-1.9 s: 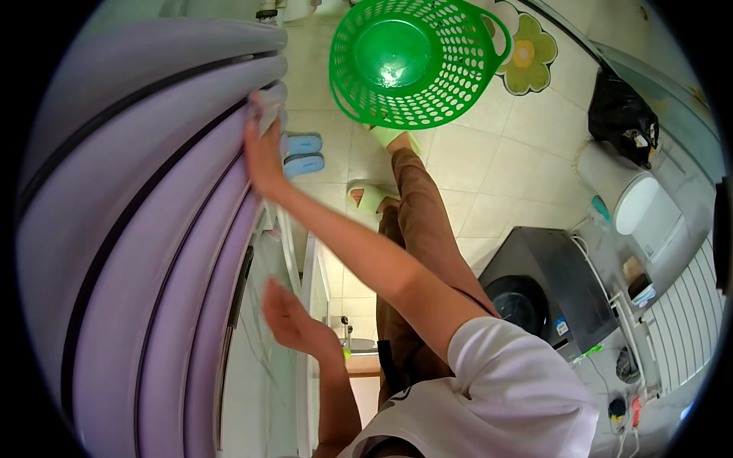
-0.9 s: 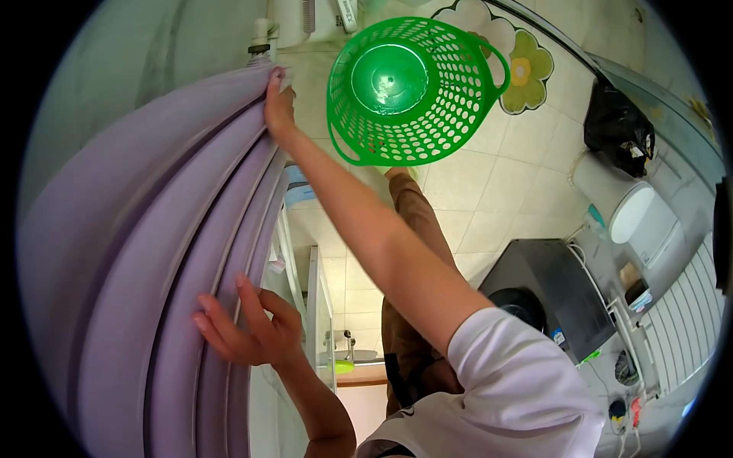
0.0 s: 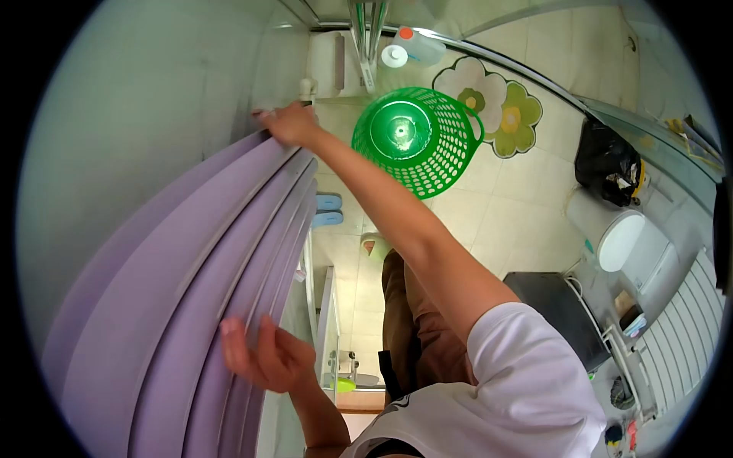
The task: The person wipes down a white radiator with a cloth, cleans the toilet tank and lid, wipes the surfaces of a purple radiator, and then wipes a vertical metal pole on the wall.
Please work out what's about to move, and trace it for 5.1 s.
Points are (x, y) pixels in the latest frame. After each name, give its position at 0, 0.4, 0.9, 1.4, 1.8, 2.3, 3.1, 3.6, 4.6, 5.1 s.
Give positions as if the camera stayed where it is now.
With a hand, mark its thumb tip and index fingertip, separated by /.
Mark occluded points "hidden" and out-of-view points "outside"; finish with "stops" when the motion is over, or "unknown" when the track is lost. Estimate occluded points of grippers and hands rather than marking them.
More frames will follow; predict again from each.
white cloth with pink trim: (268, 116) (239, 134) (271, 123) hidden hidden hidden hidden hidden hidden hidden
left hand: (261, 326)/(256, 311) (245, 252)/(191, 261) (261, 241)/(208, 235) outside unknown
right hand: (257, 124)/(259, 125) (242, 143)/(230, 141) (266, 132)/(279, 137) unknown

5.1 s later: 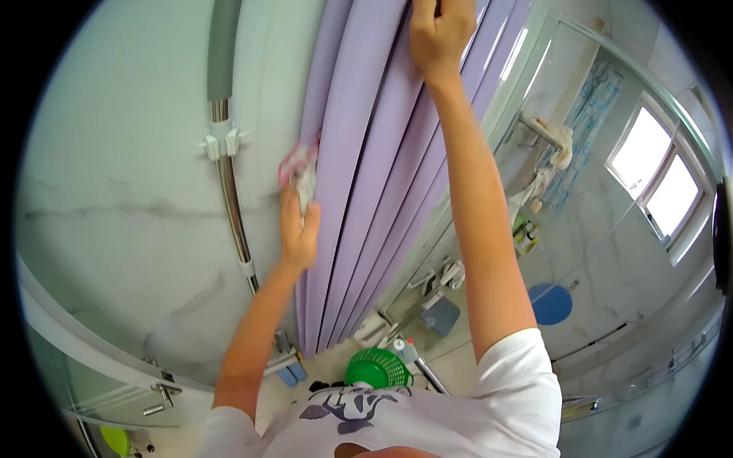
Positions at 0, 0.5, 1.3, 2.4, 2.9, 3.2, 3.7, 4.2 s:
white cloth with pink trim: (301, 174) (301, 206) (303, 232) (296, 306) (301, 337) (302, 346) (305, 340) (302, 304)
left hand: (315, 194)/(306, 162) (311, 233)/(301, 203) (313, 267)/(300, 246) (308, 317)/(302, 310) (301, 340)/(303, 337) (301, 349)/(304, 349) (301, 340)/(305, 338) (298, 306)/(302, 299)
right hand: outside (328, 196)/(316, 169) (332, 196)/(317, 176) (354, 336)/(350, 327) (338, 352)/(332, 344) (345, 372)/(339, 367) (347, 375)/(342, 368) (336, 332)/(333, 318)

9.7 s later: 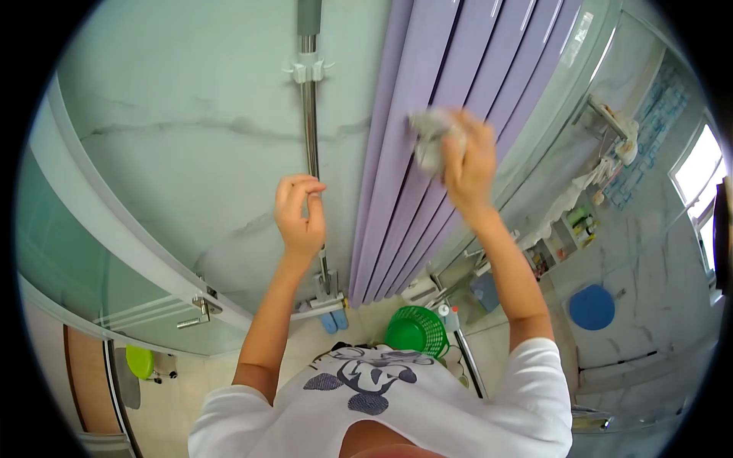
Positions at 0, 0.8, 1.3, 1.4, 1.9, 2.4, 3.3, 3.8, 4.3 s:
white cloth with pink trim: (434, 139) (348, 277) (302, 264) (295, 268) (326, 229) (307, 117) outside (327, 72) (323, 133)
left hand: (314, 193)/(321, 188) (275, 249)/(279, 244) (290, 267)/(286, 265) (280, 266)/(278, 272) (276, 252)/(275, 251) (312, 200)/(312, 179) (310, 153)/(301, 135) (308, 201)/(303, 181) (283, 249)/(280, 237)
right hand: (437, 140)/(440, 117) (360, 258)/(362, 258) (308, 252)/(301, 249) (311, 258)/(301, 247) (330, 227)/(322, 224) (298, 147)/(295, 131) outside (322, 92)/(336, 77) (294, 67)/(299, 53)

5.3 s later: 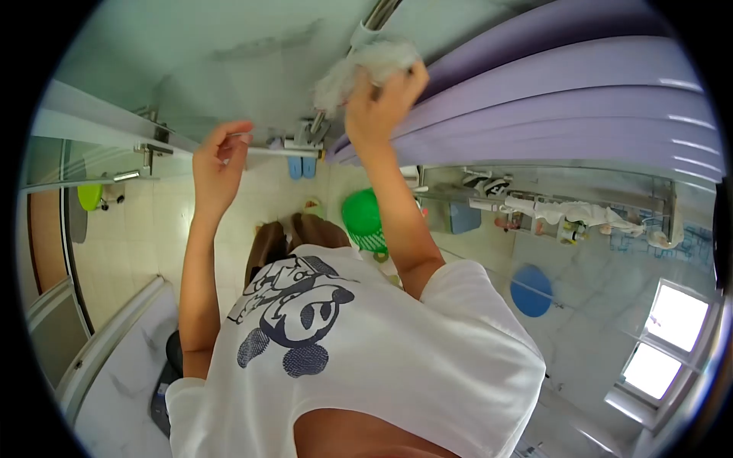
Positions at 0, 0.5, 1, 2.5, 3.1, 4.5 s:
white cloth with pink trim: (361, 69) (321, 104) (329, 101) (305, 125) (336, 47) outside
left hand: (245, 138)/(248, 124) (236, 174)/(239, 163) (252, 170)/(256, 161) (240, 202)/(243, 195) (245, 179)/(249, 170) (221, 161)/(228, 151)
right hand: (353, 69)/(369, 63) (319, 110)/(329, 101) (321, 101)/(333, 94) (308, 123)/(318, 121) (334, 51)/(358, 56) outside

